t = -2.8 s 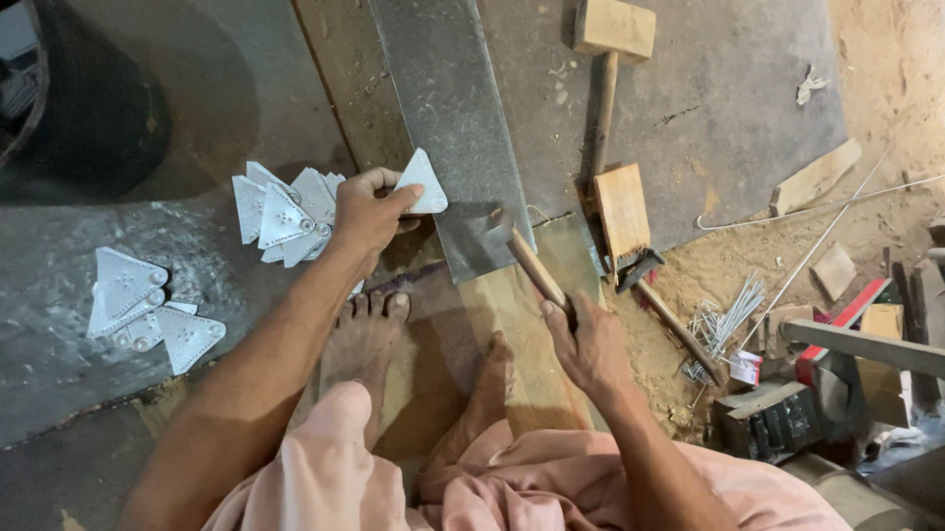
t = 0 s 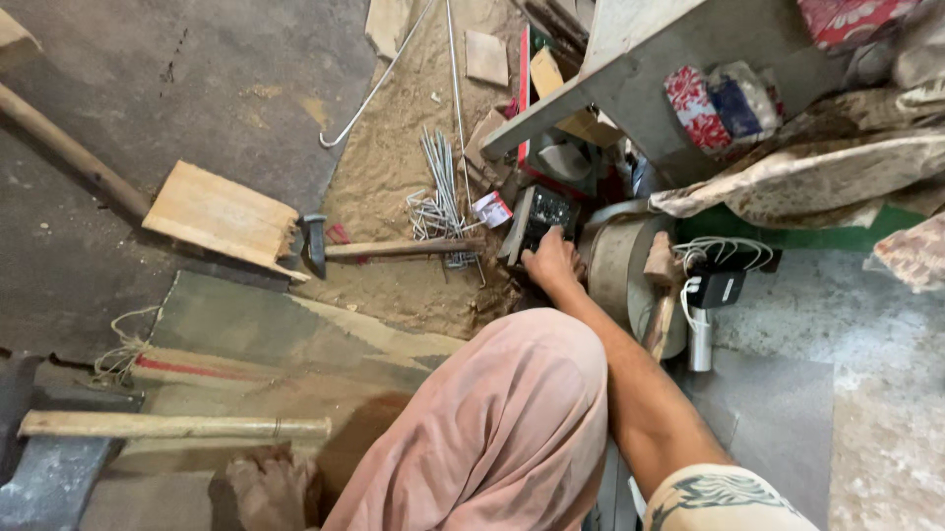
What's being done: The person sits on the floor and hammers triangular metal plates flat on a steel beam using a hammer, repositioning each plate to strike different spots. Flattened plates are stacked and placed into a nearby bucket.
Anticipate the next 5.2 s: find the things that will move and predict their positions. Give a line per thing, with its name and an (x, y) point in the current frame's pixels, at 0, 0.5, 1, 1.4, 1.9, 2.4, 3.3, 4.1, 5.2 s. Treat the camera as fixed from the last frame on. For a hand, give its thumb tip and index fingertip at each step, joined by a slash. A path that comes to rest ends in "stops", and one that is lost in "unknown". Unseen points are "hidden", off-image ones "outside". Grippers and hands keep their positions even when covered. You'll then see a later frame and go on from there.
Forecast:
metal-headed hammer with wooden handle: (125, 425) (125, 425) (125, 425) (125, 425) (125, 425) (125, 425) (68, 447) outside (130, 453)
right hand: (523, 250)/(549, 232) (537, 250)/(548, 247) (470, 157)/(476, 158) outside outside outside (158, 434)/(193, 405) (87, 477)/(120, 440) (206, 406)/(249, 410)

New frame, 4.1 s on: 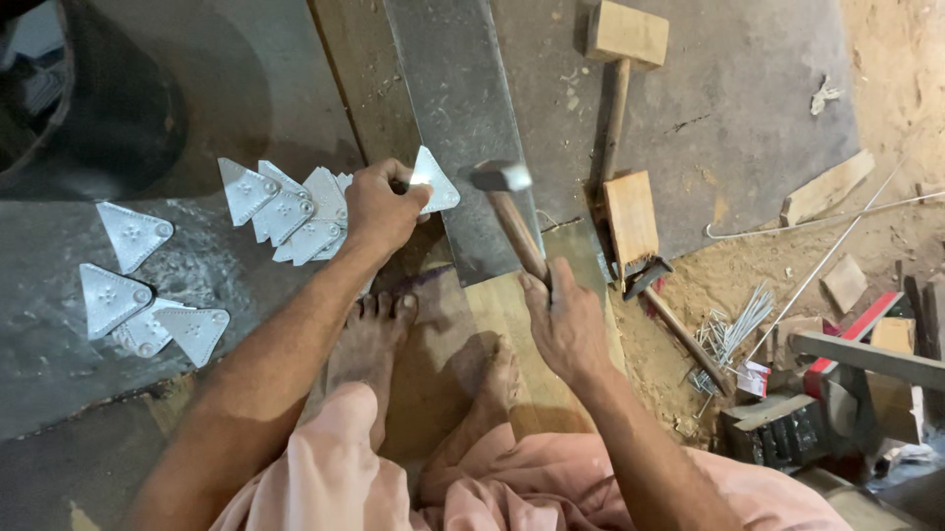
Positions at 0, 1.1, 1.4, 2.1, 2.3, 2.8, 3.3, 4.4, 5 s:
metal-headed hammer with wooden handle: (526, 243) (533, 287) (521, 319) (521, 319) (521, 319) (521, 319) (521, 313) (507, 260) (565, 296)
triangular metal plate: (431, 184) (356, 206) hidden hidden hidden hidden hidden hidden hidden
triangular metal plate: (133, 235) (133, 235) (137, 226) (204, 257) (303, 226) (381, 189) (428, 203) (436, 201) (437, 200)
left hand: (427, 188)/(418, 186) (340, 208)/(328, 199) (158, 238)/(93, 229) (183, 248)/(202, 218) (278, 203)/(293, 185) (376, 189)/(377, 190) (428, 200)/(421, 204) (435, 203)/(424, 205) (436, 202)/(422, 203)
right hand: (521, 278)/(543, 277) (531, 299)/(529, 325) (583, 300)/(578, 285) (496, 225)/(493, 230) (455, 209)/(463, 207) (456, 214)/(464, 205) (518, 315)/(543, 295) (515, 295)/(536, 278) (539, 309)/(541, 293)

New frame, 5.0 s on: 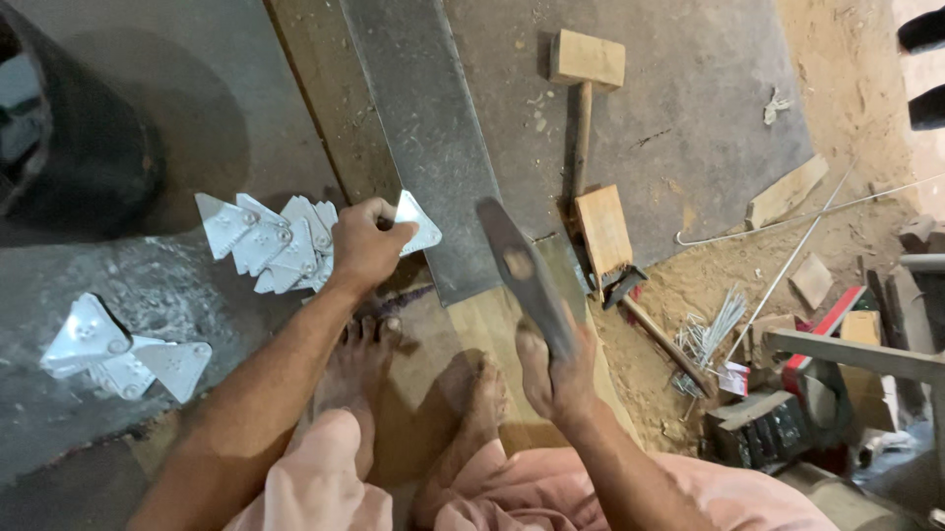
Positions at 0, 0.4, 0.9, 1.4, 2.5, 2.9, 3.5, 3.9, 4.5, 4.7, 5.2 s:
metal-headed hammer with wooden handle: (537, 310) (513, 295) (491, 325) (491, 325) (518, 302) (516, 302) (491, 274) (479, 282) (524, 291) (516, 326) (516, 326)
triangular metal plate: (415, 224) (302, 251) (262, 267) (262, 267) (262, 267) (262, 267) (262, 267) (262, 267) hidden hidden hidden
triangular metal plate: (86, 332) (86, 332) (83, 329) (25, 336) (394, 216) (404, 221) (406, 218) (405, 213) (333, 254) (263, 288) (263, 288)
triangular metal plate: hidden hidden hidden (35, 339) (35, 339) (35, 339) (35, 339) (35, 339) (35, 339) (11, 339) (21, 343)
left hand: (414, 226)/(400, 227) (274, 258)/(256, 245) (121, 343)/(64, 320) (83, 352)/(11, 310) (388, 216)/(388, 218) (406, 220)/(401, 226) (407, 219)/(399, 221) (407, 220)/(396, 220) (321, 251)/(310, 244) (138, 322)/(97, 299) (82, 348)/(11, 324)
right hand: (518, 323)/(519, 308) (522, 311)/(521, 326) (551, 287)/(544, 281) (499, 271)/(495, 269) (520, 341)/(539, 342) (526, 337)/(539, 343) (496, 308)/(518, 306) (498, 303)/(510, 296) (526, 307)/(526, 330) (556, 302)/(555, 292) (558, 294)/(557, 283)

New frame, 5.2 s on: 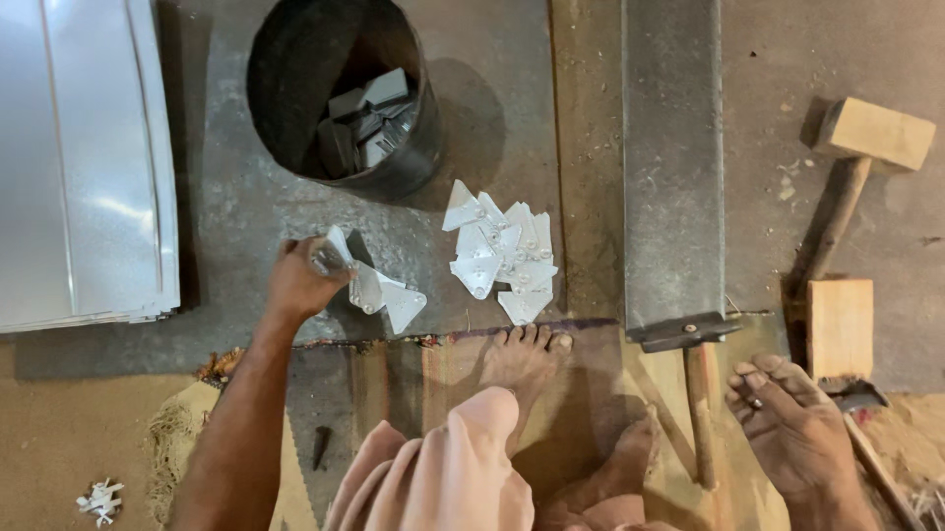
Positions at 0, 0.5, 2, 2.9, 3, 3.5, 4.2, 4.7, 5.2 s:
metal-headed hammer with wooden handle: (697, 395) (697, 395) (697, 395) (697, 395) (697, 395) (719, 384) (710, 365) (706, 366) (707, 376)
triangular metal plate: (328, 257) (486, 256) outside (628, 220) (617, 238) (617, 252) (600, 242) (665, 191) (605, 204)
left hand: (348, 274)/(319, 244) (466, 277)/(468, 235) (659, 411)/(648, 422) (611, 210)/(605, 209) (602, 230)/(597, 227) (605, 246)/(600, 251) (589, 230)/(606, 228) (599, 196)/(676, 171) (601, 213)/(607, 203)
right hand: (758, 376)/(759, 363) (654, 278)/(663, 266) outside (777, 408)/(798, 397) (703, 405)/(731, 384) (722, 403)/(741, 411) (707, 391)/(719, 408) (705, 394)/(719, 405) (714, 413)/(716, 446)

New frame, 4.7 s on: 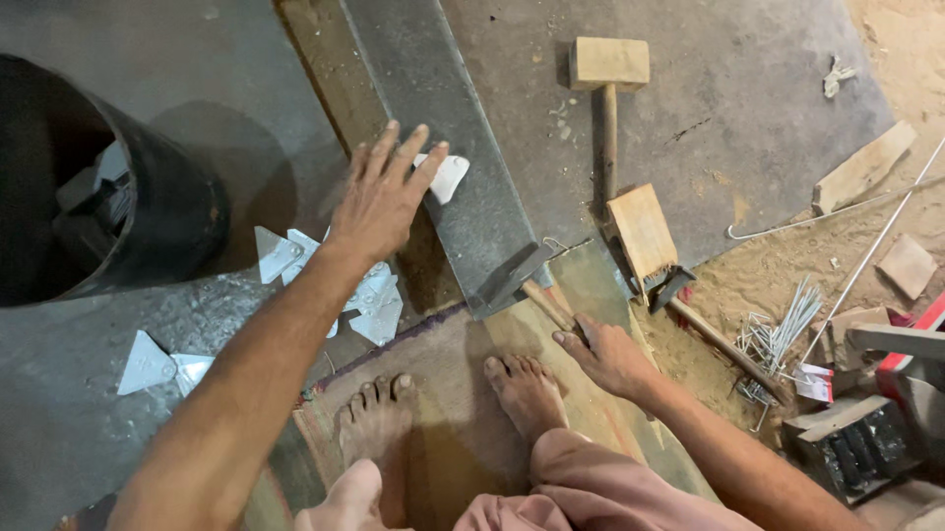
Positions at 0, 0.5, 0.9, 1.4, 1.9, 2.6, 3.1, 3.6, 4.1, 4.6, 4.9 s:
metal-headed hammer with wooden handle: (554, 310) (558, 318) (555, 307) (539, 300) (517, 292) (508, 300) (527, 290) (535, 325) stops
triangular metal plate: (444, 174) (401, 203) (435, 247) (442, 248) (442, 245) (443, 245) (428, 249) (309, 279) stops
triangular metal plate: (146, 364) (146, 364) (146, 364) (146, 364) (146, 364) (146, 364) (146, 364) (145, 351) (108, 363) (239, 331) (359, 257)
left hand: (396, 197)/(450, 151) (405, 212)/(407, 200) (433, 248)/(437, 248) (442, 249)/(437, 251) (442, 249)/(435, 251) (442, 250)/(434, 248) (417, 251)/(415, 248) (179, 354)/(127, 334) (142, 370)/(101, 368) (237, 325)/(244, 312) (356, 259)/(362, 255)
right hand: (560, 335)/(578, 337) (573, 347)/(587, 373) (588, 330)/(592, 338) (574, 331)/(594, 328) (550, 324)/(565, 316) (555, 318)/(565, 345) (556, 311)/(569, 310) (619, 285)/(608, 269) (585, 268)/(581, 276) (473, 251)/(481, 244) (455, 251)/(462, 238)

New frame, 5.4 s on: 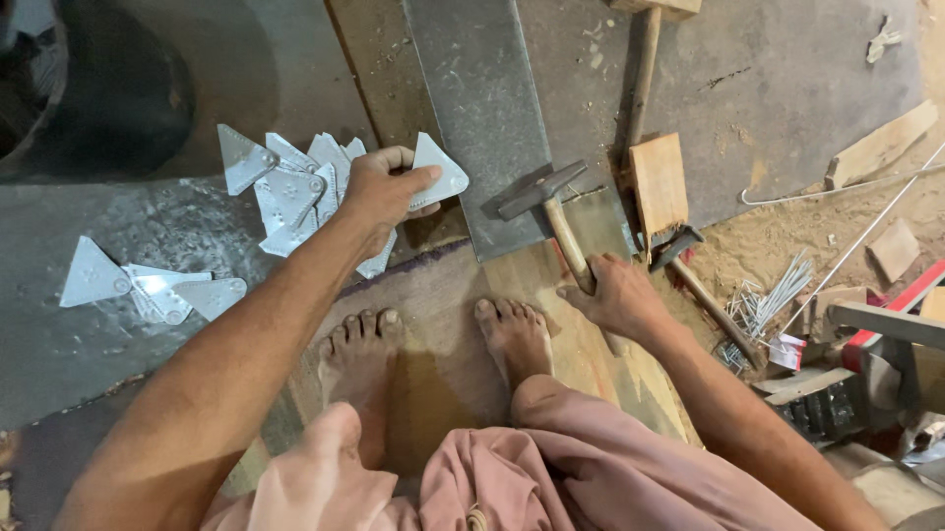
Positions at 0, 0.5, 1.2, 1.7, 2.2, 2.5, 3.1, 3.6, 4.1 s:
metal-headed hammer with wooden handle: (569, 243) (574, 203) (530, 215) (544, 216) (573, 197) (545, 216) (569, 272) stops
triangular metal plate: (436, 173) (442, 172) (447, 166) (446, 168) (449, 169) (441, 173) (291, 225) hidden hidden
triangular metal plate: (92, 274) (92, 274) (92, 274) (92, 274) (92, 274) (92, 274) (86, 271) (133, 260) (381, 158)
left hand: (437, 171)/(434, 172) (445, 170)/(436, 173) (446, 170)/(435, 175) (445, 170)/(434, 172) (446, 171)/(432, 171) (433, 177)/(422, 176) (137, 283)/(56, 254) (157, 260)/(161, 245) (380, 161)/(378, 151)
right hand: (563, 281)/(583, 267) (579, 247)/(594, 252) (547, 256)/(565, 240) (547, 253)/(568, 244) (578, 243)/(587, 249) (558, 246)/(575, 234) (618, 212)/(612, 203) (549, 206)/(544, 209) (466, 181)/(482, 168)

